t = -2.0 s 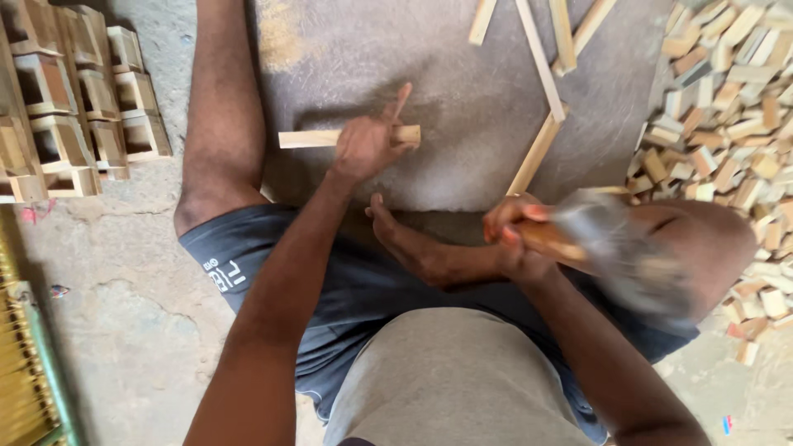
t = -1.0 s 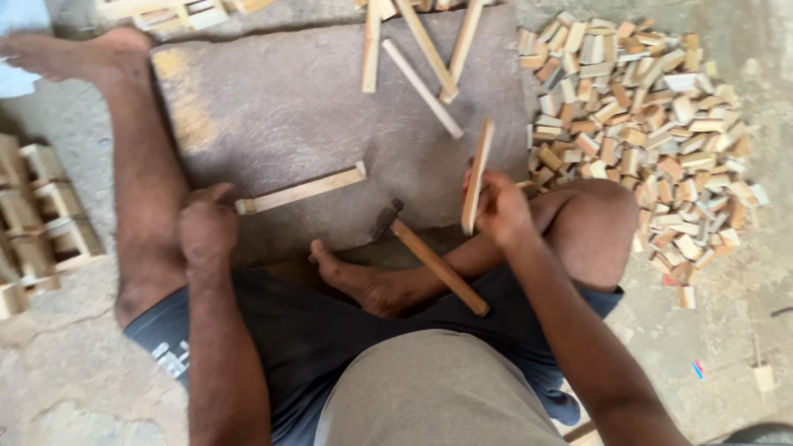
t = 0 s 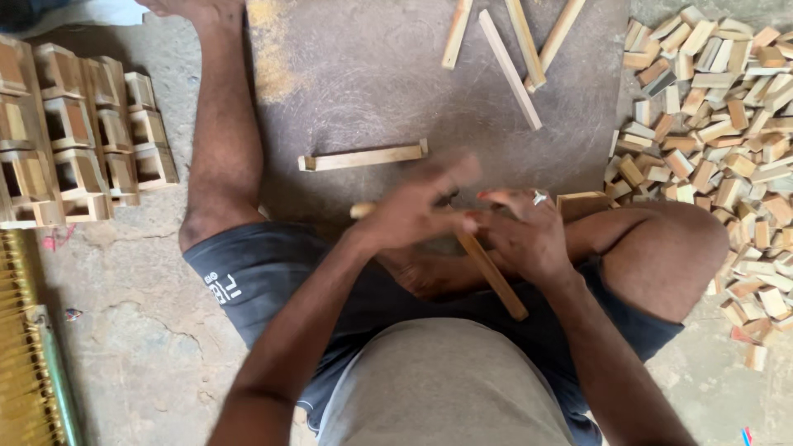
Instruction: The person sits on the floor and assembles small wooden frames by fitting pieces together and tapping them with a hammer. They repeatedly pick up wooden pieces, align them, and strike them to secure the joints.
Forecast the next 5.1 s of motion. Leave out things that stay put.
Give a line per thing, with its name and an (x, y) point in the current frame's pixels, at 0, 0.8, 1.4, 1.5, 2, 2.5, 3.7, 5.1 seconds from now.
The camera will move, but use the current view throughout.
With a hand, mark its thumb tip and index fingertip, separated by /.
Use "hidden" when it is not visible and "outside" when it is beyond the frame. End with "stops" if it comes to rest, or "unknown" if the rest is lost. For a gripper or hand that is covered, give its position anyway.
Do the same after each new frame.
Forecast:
hammer with wooden handle: (481, 258) (490, 248) (596, 271) (501, 193) (508, 197) (546, 190) (529, 198) (486, 239)
wooden frame piece with end blocks: (364, 157) (384, 154) (381, 155) (378, 155) (372, 137) (387, 148) (384, 153) (199, 388)
tan wooden strip: (415, 216) (385, 146) (383, 151) (378, 152) (373, 134) (388, 147) (384, 151) hidden
pale whitish wooden strip: (509, 69) (509, 69) (509, 69) (509, 69) (509, 69) (509, 69) (509, 69) (545, 101)
left hand: (463, 221)/(462, 172) (443, 160)/(440, 137) (440, 162)/(434, 109) (440, 164)/(432, 103) (313, 112)/(310, 93) (450, 157)/(449, 137) (423, 161)/(445, 112) (267, 244)/(244, 233)
right hand: (482, 225)/(481, 213) (479, 234)/(489, 208) (515, 232)/(518, 221) (492, 205)/(500, 188) (496, 214)/(504, 221) (521, 203)/(524, 206) (512, 218)/(521, 218) (545, 127)/(576, 91)

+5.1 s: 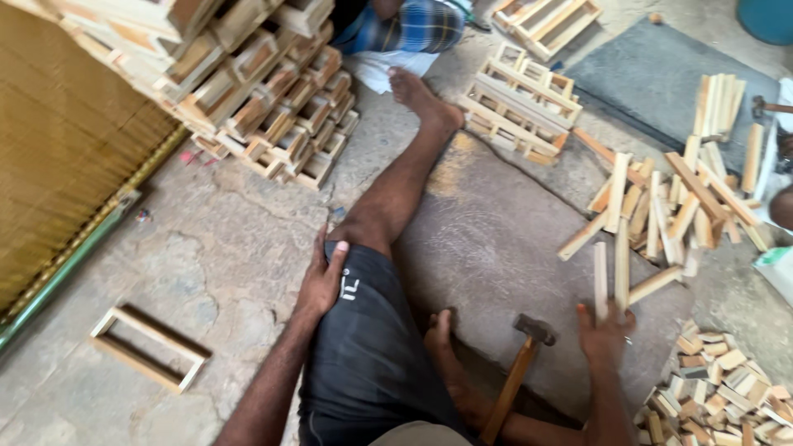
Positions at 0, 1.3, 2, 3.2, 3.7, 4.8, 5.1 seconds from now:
pale whitish wooden strip: (601, 285) (497, 242) (469, 222) (425, 216) (434, 210) stops
left hand: (341, 250)/(322, 231) (481, 246)/(486, 233) (454, 215)/(464, 200) (414, 184)/(426, 180) (416, 178)/(427, 207) (423, 184)/(449, 187) (421, 184)/(434, 180)
right hand: (580, 306)/(612, 295) (513, 312)/(495, 296) (448, 368)/(442, 350) (701, 433)/outside (688, 377)/(687, 368) (471, 268)/(481, 265) (460, 286)/(471, 261)

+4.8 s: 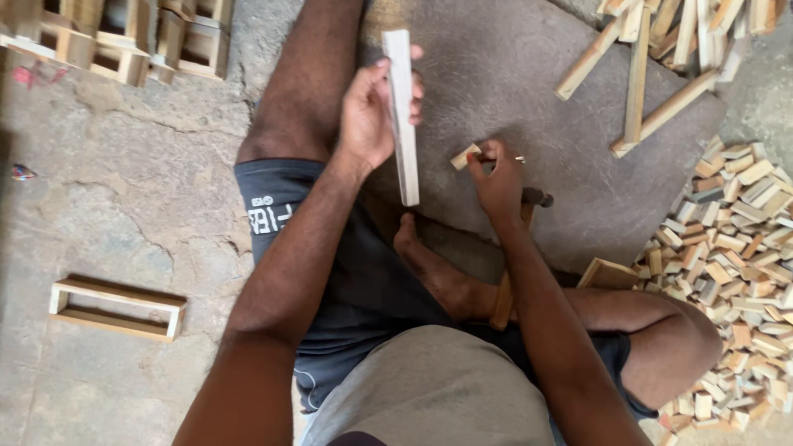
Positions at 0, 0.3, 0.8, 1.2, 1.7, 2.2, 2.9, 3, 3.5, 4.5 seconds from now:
hammer with wooden handle: (517, 250) (517, 250) (517, 250) (517, 250) (529, 248) (532, 200) (493, 260) stops
pale whitish wooden strip: (403, 118) (406, 109) (471, 112) (503, 131) (468, 135) (434, 126) (469, 156) (465, 156) (518, 164) (418, 91)
small tan wooden block: (466, 156) (459, 167) (477, 145) (468, 147) (458, 151) (459, 146) (387, 102) (380, 104) (400, 106) (418, 170)
small pale wooden block: hidden hidden hidden hidden hidden hidden (725, 227) (723, 227) (752, 211) (482, 160)
left hand: (381, 65)/(421, 57) (379, 61)/(397, 49) (494, 146)/(504, 117) (482, 155)/(491, 129) (470, 161)/(477, 141) (470, 161)/(474, 140) (382, 116)/(366, 109) (382, 114)/(365, 106) (435, 119)/(423, 85) (416, 37)/outside
right hand: (467, 154)/(480, 146) (458, 180)/(466, 146) (483, 151)/(491, 132) (475, 156)/(484, 135) (505, 255)/(504, 257) (523, 230)/(535, 228) (698, 236)/(700, 222) (702, 223)/(710, 212) (757, 220)/(761, 205) (466, 173)/(478, 153)

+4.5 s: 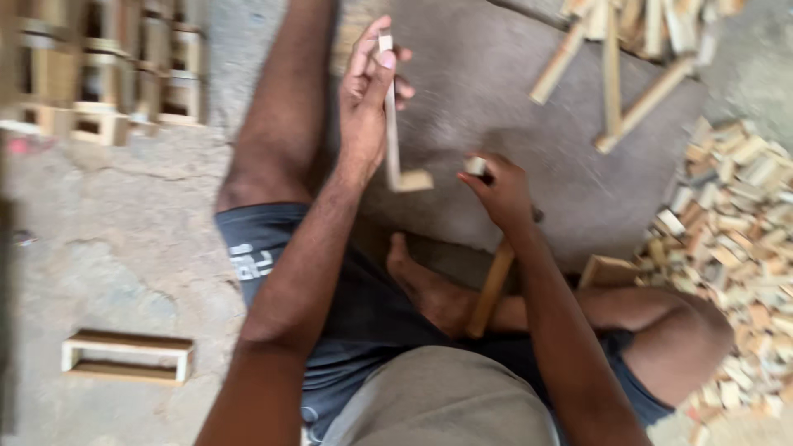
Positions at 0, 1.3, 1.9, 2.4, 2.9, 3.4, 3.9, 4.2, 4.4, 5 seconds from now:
hammer with wooden handle: (498, 270) (501, 260) (521, 193) (512, 265) (512, 265) (512, 265) (512, 265) (512, 265) (502, 268) (716, 320)
pale whitish wooden strip: (390, 114) (482, 166) (425, 148) (473, 99) (464, 129) (464, 129) (453, 148) (451, 150) (454, 151) (441, 144)
light wooden strip: (559, 59) (559, 59) (559, 59) (559, 59) (585, 59) (489, 167) (431, 136) stops
small tan wooden block: (415, 181) hidden hidden (511, 132) (503, 152) hidden hidden hidden hidden hidden
small pale wooden block: (476, 166) (485, 173) (433, 140) (381, 107) (387, 131) (387, 131) hidden hidden hidden hidden
left hand: (395, 58)/(385, 17) (468, 180)/(472, 159) (456, 174)/(463, 109) (379, 118)/(372, 106) (359, 110)/(375, 91) (471, 116)/(485, 101) (490, 150)/(491, 124) (483, 163)/(480, 136) (486, 163)/(485, 137) (485, 161)/(494, 97)
right hand: (463, 179)/(474, 159) (496, 248)/(513, 240) (508, 227)/(515, 215) (545, 169)/(557, 162) (587, 103)/(574, 88) (503, 223)/(483, 214) (527, 258)/(535, 235) (510, 268)/(517, 245) (487, 273)/(499, 259) (602, 288)/(601, 262)

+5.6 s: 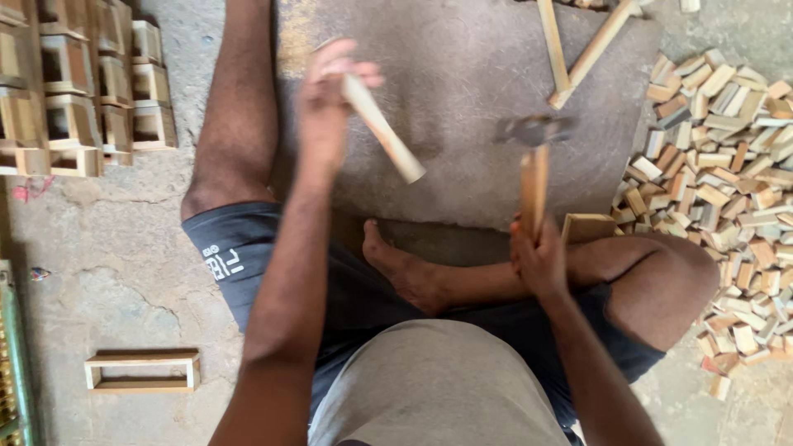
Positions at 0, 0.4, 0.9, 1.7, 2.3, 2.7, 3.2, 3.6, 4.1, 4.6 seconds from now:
hammer with wooden handle: (534, 188) (533, 176) (487, 198) (503, 174) (502, 234) stops
pale whitish wooden strip: (382, 128) (380, 142) (400, 139) (388, 136) (470, 202) (177, 278) (173, 397) (152, 383) stops
light wooden strip: (382, 128) (376, 141) (394, 138) (387, 135) (492, 201) (175, 280) hidden hidden hidden hidden
left hand: (351, 69)/(357, 43) (425, 171)/(434, 148) (452, 157)/(456, 136) (443, 158)/(446, 109) (442, 133)/(445, 113) (205, 313)/(129, 284) (171, 365)/(148, 399) (160, 313)/(132, 321) (268, 55)/(260, 60) (257, 102)/(241, 119)
right hand: (515, 219)/(519, 220) (518, 204)/(521, 217) (477, 224)/(476, 232) (509, 218)/(521, 214) (474, 270)/(476, 216) (339, 353)/(324, 273) (438, 230)/(434, 200) (418, 299)/(423, 288) (554, 261)/(557, 261) (727, 195)/(741, 204)

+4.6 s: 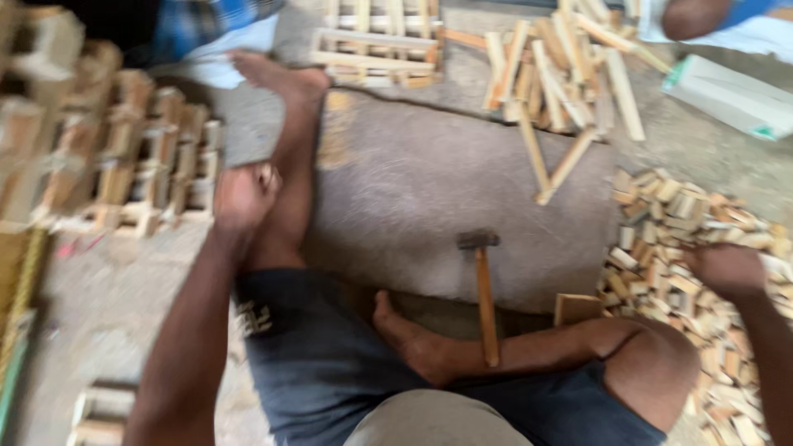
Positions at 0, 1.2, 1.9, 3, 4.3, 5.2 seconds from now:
hammer with wooden handle: (484, 295) (484, 295) (484, 295) (484, 295) (484, 295) (557, 299)
yellowish wooden strip: (534, 154) (371, 222) (312, 206) (320, 199) (350, 222) (348, 227)
small cream wooden block: hidden hidden (628, 225) (514, 207) (410, 222) (402, 226)
left hand: (269, 167)/(252, 181) (365, 207)/(371, 199) (296, 180)/(315, 188) (303, 171)/(316, 166) (409, 228)/(412, 207) (402, 234)/(401, 215)
right hand: (657, 257)/(670, 264) (396, 262)/(376, 274) (620, 229)/(616, 221) (525, 211)/(494, 203) (410, 230)/(413, 214) (514, 303)/(504, 270)

